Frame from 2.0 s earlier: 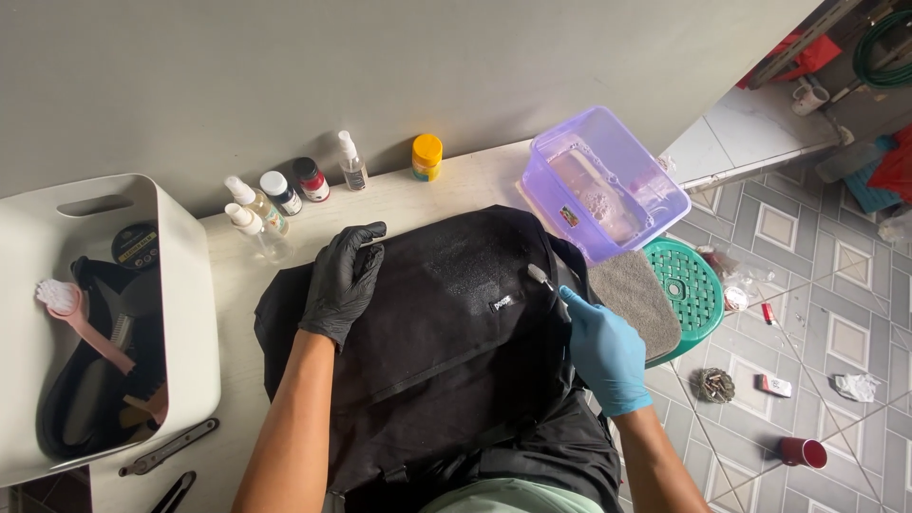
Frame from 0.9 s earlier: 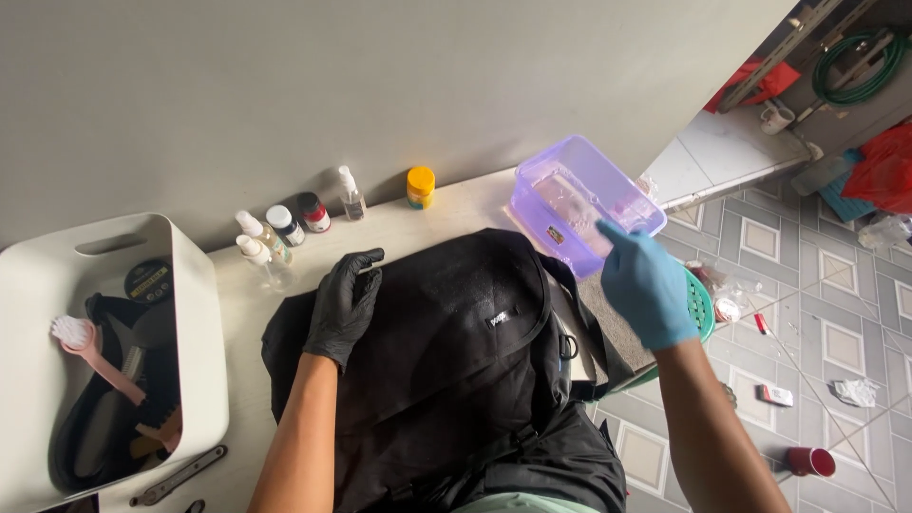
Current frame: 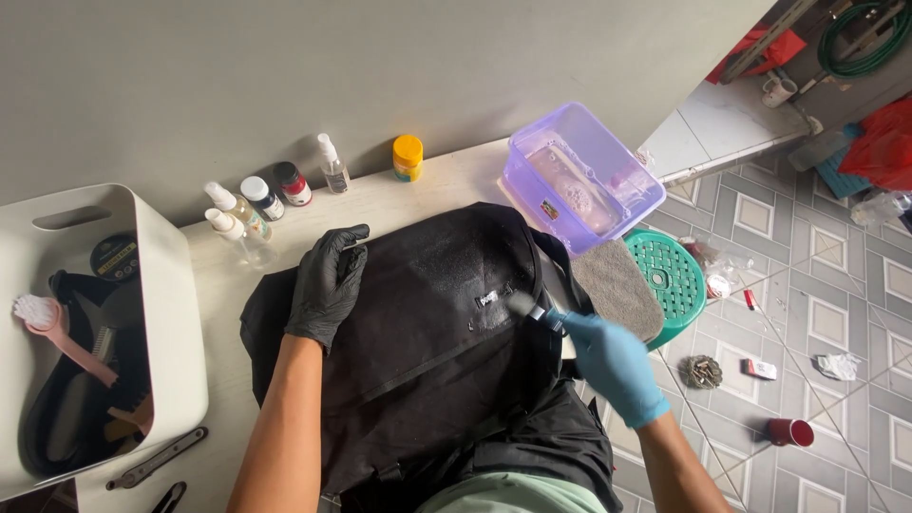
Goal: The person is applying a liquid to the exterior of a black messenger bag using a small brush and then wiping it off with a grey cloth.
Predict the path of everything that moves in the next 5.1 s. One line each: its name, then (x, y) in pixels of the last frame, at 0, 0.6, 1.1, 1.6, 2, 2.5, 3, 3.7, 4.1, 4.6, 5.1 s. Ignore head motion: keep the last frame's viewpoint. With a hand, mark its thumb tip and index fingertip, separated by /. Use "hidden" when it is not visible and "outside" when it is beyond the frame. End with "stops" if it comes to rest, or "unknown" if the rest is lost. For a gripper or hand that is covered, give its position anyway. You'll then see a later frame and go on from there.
small toothbrush: (550, 316) (547, 293) (497, 326) (543, 248) (521, 242) (535, 258) (550, 269) (527, 249) (478, 230) (489, 231) (447, 271)
right hand: (563, 342)/(540, 319) (554, 322)/(532, 304) (528, 321)/(509, 303) (562, 261)/(548, 246) (535, 262)/(525, 244) (551, 276)/(537, 255) (560, 283)/(548, 263) (534, 269)/(522, 246) (471, 254)/(454, 242) (496, 242)/(486, 228) (469, 284)/(450, 267)

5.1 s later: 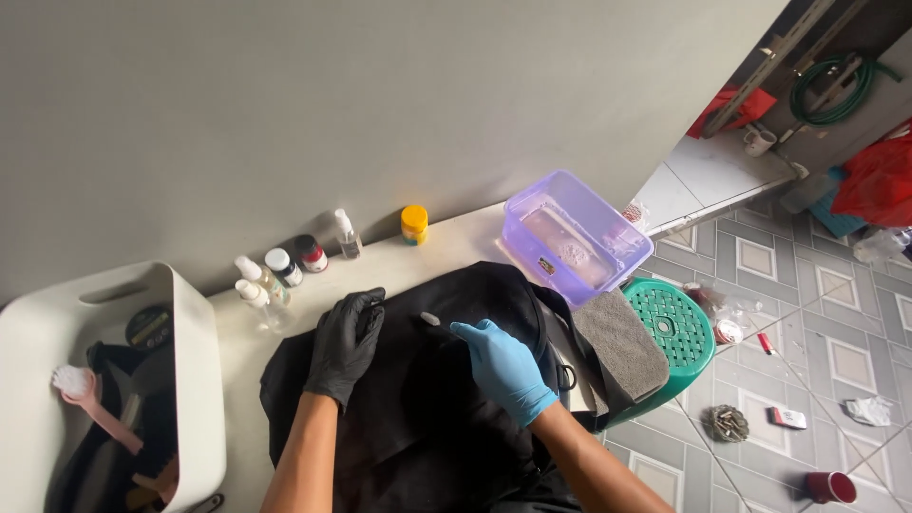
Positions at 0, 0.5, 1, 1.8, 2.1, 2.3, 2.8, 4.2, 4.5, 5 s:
small toothbrush: (452, 329) (451, 327) (467, 301) (428, 330) (507, 285) (445, 342) (451, 338) (500, 322) (550, 358) (520, 289)
right hand: (473, 341)/(455, 326) (471, 341)/(454, 326) (475, 318)/(458, 307) (459, 344)/(435, 319) (510, 317)/(489, 296) (473, 348)/(452, 332) (474, 340)/(459, 328) (524, 334)/(508, 317) (572, 378)/(556, 356) (536, 309)/(523, 291)

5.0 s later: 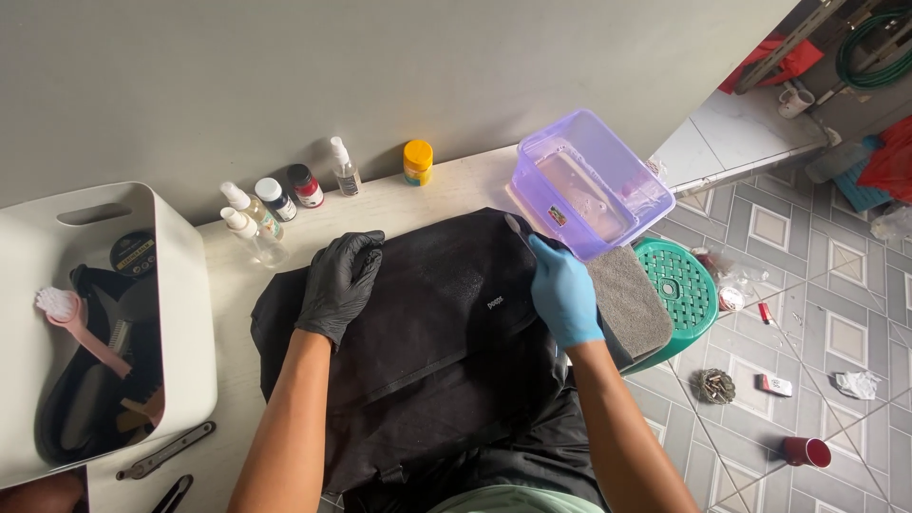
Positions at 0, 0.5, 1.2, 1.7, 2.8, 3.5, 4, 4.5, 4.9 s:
small toothbrush: (527, 239) (565, 312) (553, 282) (406, 294) (583, 175) (477, 272) (510, 223) (467, 242) (499, 216)
left hand: (380, 253)/(382, 237) (380, 253)/(384, 237) (401, 243)/(393, 229) (397, 242)/(399, 233) (385, 226)/(392, 219) stops
right hand: (542, 261)/(530, 241) (581, 327)/(568, 303) (568, 304)/(555, 280) (443, 297)/(416, 282) (592, 195)/(585, 190) (516, 273)/(494, 254) (512, 251)/(493, 233) (487, 252)/(470, 237) (497, 236)/(481, 222)

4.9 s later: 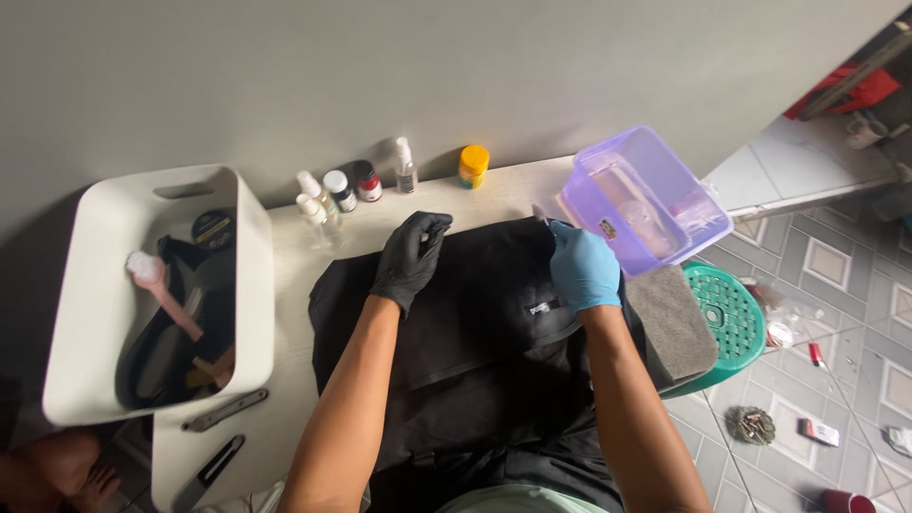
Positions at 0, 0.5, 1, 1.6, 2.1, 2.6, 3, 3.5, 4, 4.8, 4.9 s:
small toothbrush: (550, 225) (518, 248) (560, 282) (602, 308) (578, 255) (594, 265) (550, 227) (624, 174) (694, 218) (610, 157) (598, 158)
right hand: (546, 245)/(530, 230) (534, 256)/(518, 241) (580, 296)/(568, 276) (616, 323)/(601, 306) (592, 288)/(580, 267) (601, 297)/(591, 278) (562, 247)/(552, 229) (628, 208)/(623, 184) (705, 249)/(700, 215) (594, 184)/(587, 168) (593, 184)/(584, 168)

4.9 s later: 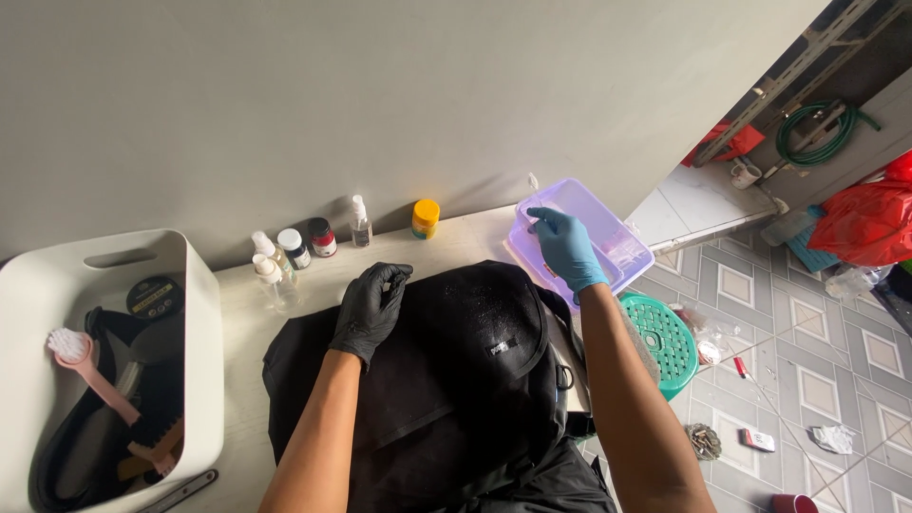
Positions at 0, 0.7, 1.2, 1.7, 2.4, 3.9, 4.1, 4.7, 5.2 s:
translucent purple plastic tub: (579, 239) (579, 239) (579, 239) (577, 238) (558, 224) stops
grey cloth: (641, 353) (641, 353) (641, 353) (641, 353) (641, 353) (741, 371) (696, 365) (512, 341) (536, 322)
right hand: (534, 226)/(524, 212) (533, 227)/(528, 209) (614, 257)/(632, 229) (620, 267)/(628, 261) (621, 240)/(619, 234) (870, 392)/(873, 381) unknown

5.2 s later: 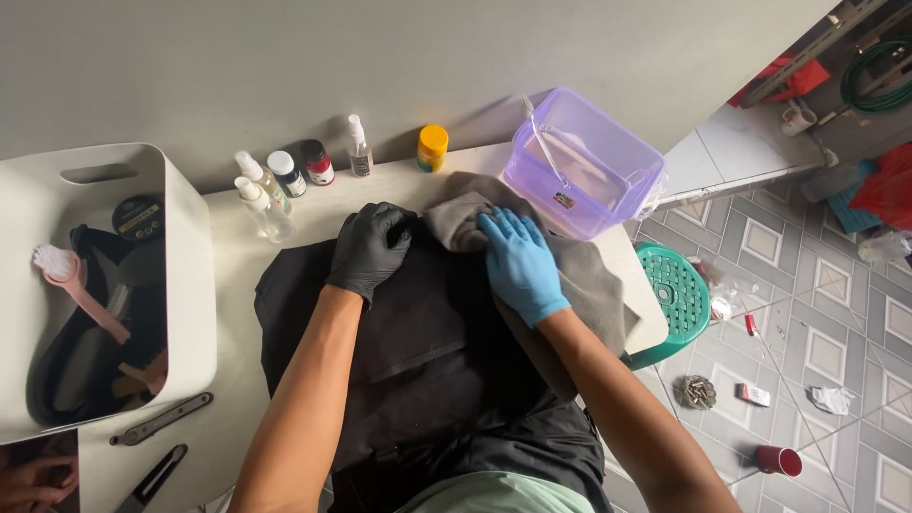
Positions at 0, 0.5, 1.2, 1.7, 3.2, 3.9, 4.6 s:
grey cloth: (542, 278) (515, 310) (545, 305) (528, 270) (517, 293) (623, 329) (621, 311)
left hand: (411, 234)/(409, 228) (415, 246)/(416, 224) (413, 232)/(415, 223) (411, 237)/(412, 238) (401, 233)/(410, 194) (403, 224)/(415, 208) (413, 222)/(422, 210)
right hand: (488, 260)/(478, 224) (457, 326)/(443, 289) (507, 317)/(502, 276) (463, 231)/(460, 206) (457, 269)/(444, 235) (645, 345)/(643, 358) (604, 291)/(628, 264)

